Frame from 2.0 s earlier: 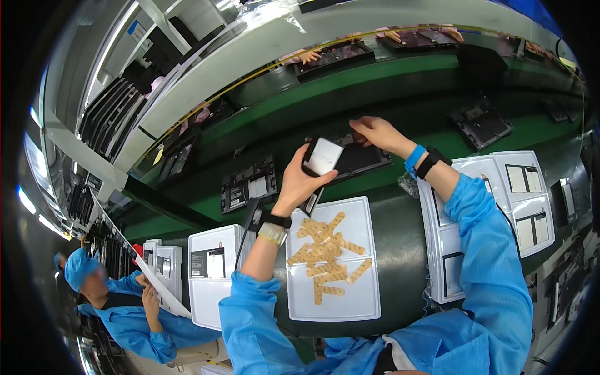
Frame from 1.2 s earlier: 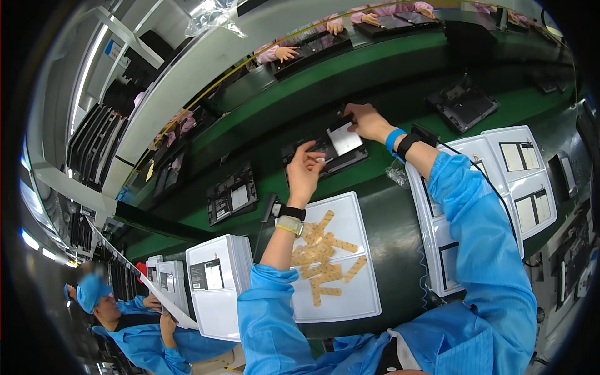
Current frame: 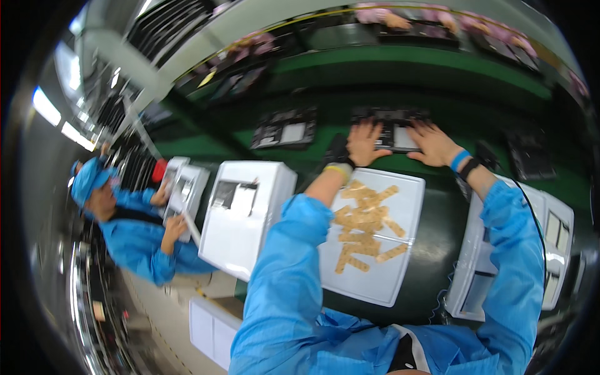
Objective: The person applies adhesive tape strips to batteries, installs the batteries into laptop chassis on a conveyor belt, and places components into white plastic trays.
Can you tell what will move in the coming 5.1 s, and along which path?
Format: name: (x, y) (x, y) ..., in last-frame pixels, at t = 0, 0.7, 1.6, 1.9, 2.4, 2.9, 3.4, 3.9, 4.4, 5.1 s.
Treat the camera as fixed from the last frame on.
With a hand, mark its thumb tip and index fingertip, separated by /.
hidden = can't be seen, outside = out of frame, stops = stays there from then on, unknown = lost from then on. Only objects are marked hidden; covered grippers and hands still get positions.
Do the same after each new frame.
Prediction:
black battery with white label: (234, 197) (241, 197) (357, 172) (355, 168) (360, 174) (361, 169) (352, 166) (337, 157) (324, 146) (341, 152)
open black laptop chassis: (531, 155) (531, 155) (531, 155) (531, 155) (531, 155) (531, 155) (531, 155) (531, 155) (531, 155) (486, 147)
left hand: (389, 151)/(379, 120) (246, 207)/(239, 178) (352, 158)/(345, 149) (350, 153)/(342, 143) (355, 160)/(349, 151) (377, 183)/(356, 151) (369, 170)/(345, 150) (344, 153)/(329, 146) (337, 144)/(314, 133) (353, 153)/(329, 136)
right hand: (410, 153)/(411, 125) (382, 177)/(374, 159) (386, 150)/(382, 142) (379, 155)/(376, 147) (390, 152)/(386, 143) (376, 169)/(374, 164) (369, 183)/(366, 175) (363, 192)/(362, 184) (387, 213)/(381, 205) (504, 142)/(518, 141)

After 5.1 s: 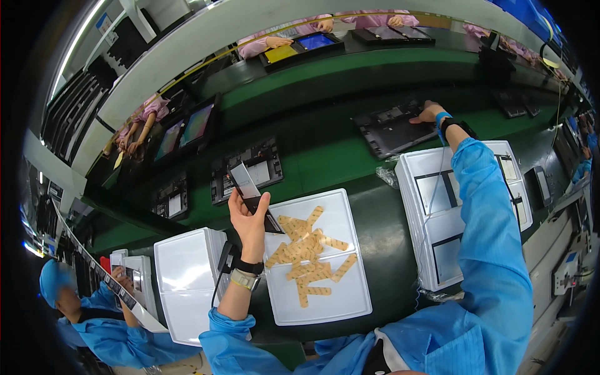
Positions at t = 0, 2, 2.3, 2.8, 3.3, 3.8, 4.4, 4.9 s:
black battery with white label: (253, 195) (320, 156) (317, 159) (298, 162) stops
open black laptop chassis: (396, 129) (316, 152) (295, 156) stops
white plastic tray: (186, 286) (186, 286) (186, 286) (186, 286) (196, 291) (175, 290) outside outside
left hand: (266, 192)/(240, 183) (308, 177)/(298, 138) (308, 179)/(295, 142) (312, 173)/(291, 148) (161, 254)/(150, 253) (126, 283)/(129, 286) outside outside
right hand: (410, 118)/(424, 109) (344, 162)/(336, 128) (346, 171)/(337, 129) (340, 169)/(332, 139) (327, 159)/(329, 156) (324, 158)/(329, 157) (324, 160)/(330, 159) (325, 167)/(331, 164)

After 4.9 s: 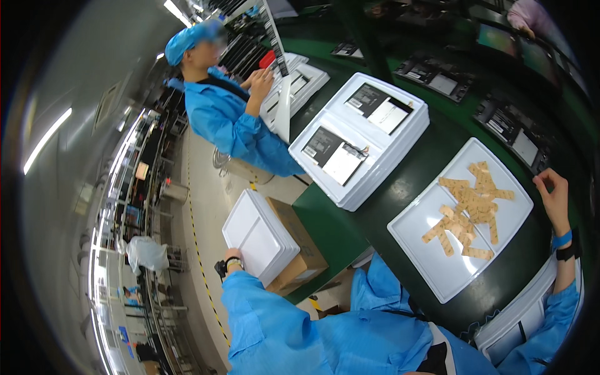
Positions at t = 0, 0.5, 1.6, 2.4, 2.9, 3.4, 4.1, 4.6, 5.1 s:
black battery with white label: (379, 108) (379, 108) (420, 102) (485, 159) (482, 160) (481, 155) (476, 151) (479, 157) (469, 139)
white plastic tray: (255, 234) (253, 221) stops
left hand: (235, 246)/(235, 248) (245, 148)/(239, 140) (425, 93)/(413, 69) (492, 144)/(486, 121) (488, 148)/(483, 131) (485, 141)/(477, 128) (488, 144)/(479, 130) (491, 160)/(477, 131) (480, 130)/(464, 121)
right hand: (539, 177)/(542, 181) (536, 180)/(540, 183) (534, 172)/(532, 176) (518, 153)/(515, 143) (517, 150)/(514, 142) (498, 163)/(495, 157) (505, 166)/(501, 156) (488, 176)/(486, 171) (481, 187)/(479, 176)

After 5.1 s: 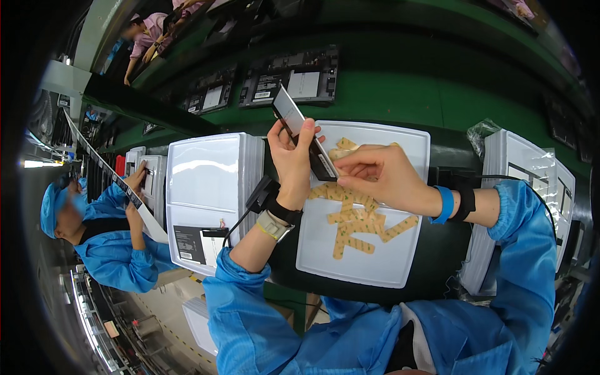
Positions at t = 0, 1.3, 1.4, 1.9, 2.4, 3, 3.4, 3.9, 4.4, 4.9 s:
black battery with white label: (304, 134) (266, 137) (284, 135) (299, 119) (289, 124) (360, 81) (417, 57) (346, 80) (343, 85) (334, 87)
open black laptop chassis: (560, 120) (544, 117) (550, 116) (546, 92) (423, 58) (405, 92) (358, 76) (332, 79) stops
left hand: (307, 118)/(290, 116) (246, 115)/(280, 110) (254, 112)/(284, 109) (265, 108)/(289, 109) (261, 105)/(289, 103) (380, 108)/(346, 32) (367, 93)/(359, 82) (339, 102)/(322, 55) (335, 111)/(319, 63) (343, 109)/(310, 66)
right hand: (347, 176)/(338, 166) (549, 109)/(553, 111) (556, 123)/(557, 123) (548, 103)/(547, 98) (428, 65)/(426, 62) (395, 48)/(379, 20) (449, 50)/(450, 33) (380, 69)/(379, 52) (383, 105)/(372, 55) (367, 104)/(366, 60)

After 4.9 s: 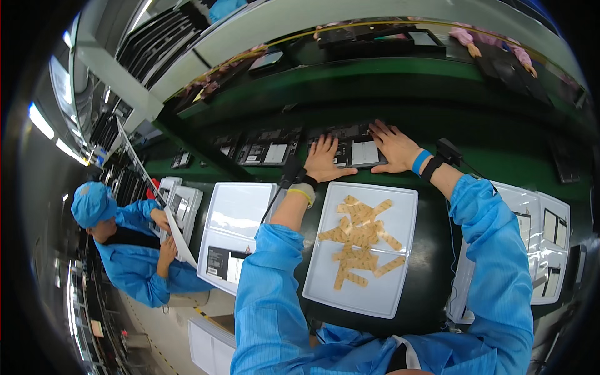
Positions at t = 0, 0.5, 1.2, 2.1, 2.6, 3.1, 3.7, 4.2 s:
black battery with white label: (353, 154) (353, 154) (353, 154) (340, 155) (327, 145) (319, 174) (318, 189) (319, 178)
open black laptop chassis: (349, 147) (349, 147) (349, 147) (339, 149) (325, 129) (303, 150) (300, 157) (310, 147)
left hand: (355, 172)/(332, 135) (359, 172)/(335, 138) (358, 165)/(333, 133) (344, 170)/(318, 141) (320, 152)/(284, 131) (258, 160)/(251, 153) (250, 177)/(239, 167) (265, 172)/(210, 150)
right hand: (373, 168)/(374, 132) (370, 169)/(369, 132) (359, 166)/(350, 142) (369, 123)/(377, 123) (347, 120)/(354, 108) (359, 130)/(358, 106) (359, 148)/(367, 104) (369, 146)/(382, 103)

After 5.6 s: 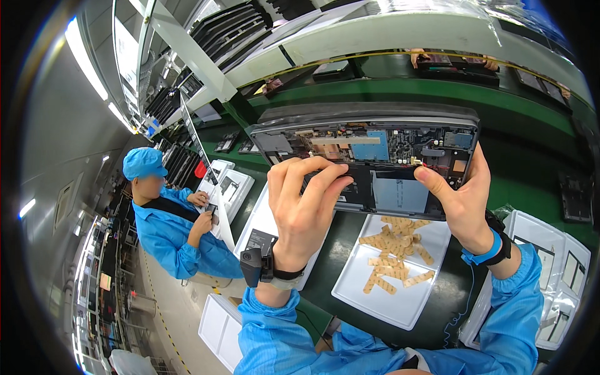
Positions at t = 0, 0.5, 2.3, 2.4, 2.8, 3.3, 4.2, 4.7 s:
black battery with white label: (369, 189) (368, 193) (414, 159) stops
black battery with white label: hidden hidden (327, 206) (339, 202) (388, 194) (393, 193) (398, 197) (397, 196)
open black laptop chassis: (367, 161) (366, 164) (416, 151) stops
left hand: (343, 178)/(341, 165) (345, 181)/(346, 168) (325, 174)/(323, 190) (337, 173)/(332, 189) (386, 174)/(379, 181) (388, 175)/(391, 179) (402, 192)/(392, 179) (404, 194)/(392, 178)
right hand: (418, 169)/(437, 132) (416, 172)/(434, 135) (395, 205)/(391, 194) (396, 203)/(391, 193) (416, 185)/(413, 173) (427, 186)/(422, 182) (417, 192)/(416, 194) (416, 193)/(415, 199)

